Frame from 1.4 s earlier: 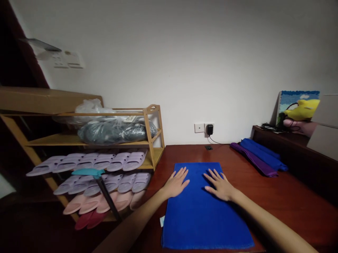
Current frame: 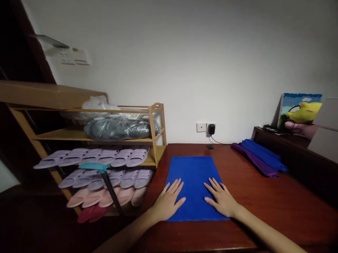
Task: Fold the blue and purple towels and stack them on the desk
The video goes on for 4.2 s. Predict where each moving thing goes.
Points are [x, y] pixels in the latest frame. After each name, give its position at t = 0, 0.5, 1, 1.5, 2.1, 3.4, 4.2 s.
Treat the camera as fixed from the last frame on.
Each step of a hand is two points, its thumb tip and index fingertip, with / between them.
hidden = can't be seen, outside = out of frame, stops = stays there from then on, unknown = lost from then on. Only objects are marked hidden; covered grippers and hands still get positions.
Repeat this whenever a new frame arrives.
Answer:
flat folded blue towel: [194, 186] [188, 173] [186, 172] [183, 164] [181, 158] stops
purple towel: [256, 160] [256, 160] [256, 160] [256, 160] [256, 160] [251, 156] [238, 190]
left hand: [184, 199]/[185, 183] [179, 185]/[179, 173] [182, 189]/[179, 176] [177, 177]/[176, 168] [176, 170]/[175, 162] [176, 167]/[177, 160] [218, 193]/[220, 200]

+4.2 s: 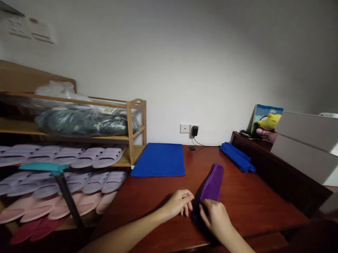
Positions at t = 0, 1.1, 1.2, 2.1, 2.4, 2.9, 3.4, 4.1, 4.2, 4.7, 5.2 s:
purple towel: [210, 190] [178, 199] [179, 202] [184, 215] [184, 211] [184, 208] [184, 206] [184, 204] [183, 204] [182, 201] [182, 200]
left hand: [192, 195]/[194, 201] [148, 203]/[152, 202] [142, 222]/[150, 220] [150, 209]/[159, 205] [153, 189]/[158, 187] [155, 198]/[160, 191] [153, 175]/[157, 175] [154, 182]/[156, 182] [155, 182]/[156, 182] [154, 186]/[158, 183] outside/[162, 250]
right hand: [201, 208]/[200, 213] [221, 199]/[216, 197] [224, 205]/[218, 205] [222, 198]/[211, 187] [216, 182]/[211, 181] [210, 183]/[204, 177] [207, 169]/[205, 169] [206, 171]/[201, 169] [206, 169]/[201, 169] [202, 163]/[202, 159] [221, 218]/[215, 202]

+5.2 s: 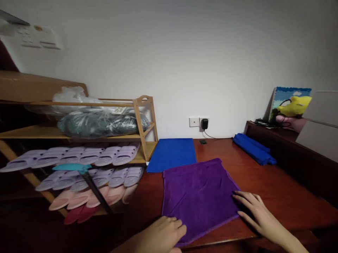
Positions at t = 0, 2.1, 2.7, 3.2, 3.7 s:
purple towel: [199, 197] [210, 199] [216, 199] [205, 203] [204, 204]
left hand: outside/[183, 243] [193, 147]/[193, 147] [174, 158]/[175, 154] [143, 186]/[145, 180] [149, 176]/[149, 179]
right hand: [242, 213]/[233, 197] [249, 217]/[238, 190] [243, 180]/[248, 173] [247, 178]/[245, 168] [251, 164]/[250, 163]

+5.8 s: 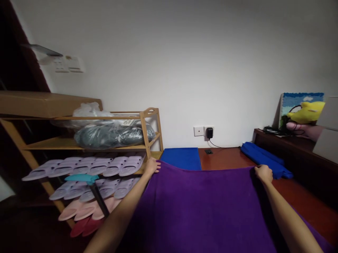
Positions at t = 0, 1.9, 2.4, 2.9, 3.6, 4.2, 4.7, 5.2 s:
purple towel: [209, 212] hidden hidden [214, 221] [213, 221] [211, 220] [215, 215] [215, 215]

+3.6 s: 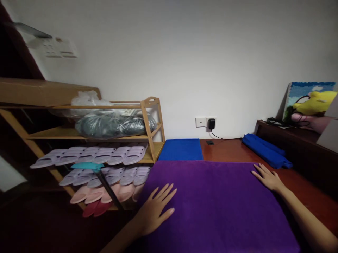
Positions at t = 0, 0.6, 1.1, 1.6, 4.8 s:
left hand: [172, 207]/[179, 189] [168, 239]/[178, 212] [210, 186]/[213, 175] [220, 171]/[216, 162] [206, 138]/[203, 141]
right hand: [253, 172]/[254, 165] [252, 170]/[256, 163] [221, 252]/[220, 229] unknown

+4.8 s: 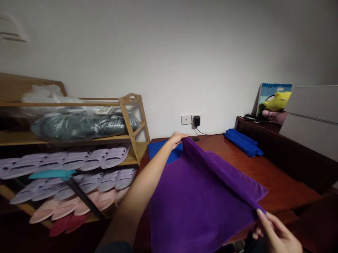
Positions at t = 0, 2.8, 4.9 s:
flat folded blue towel: [161, 151] [176, 158] [168, 151]
purple towel: [200, 197] [201, 201] [206, 206]
left hand: [190, 136]/[188, 138] [166, 166]/[166, 163] [172, 177]/[171, 176]

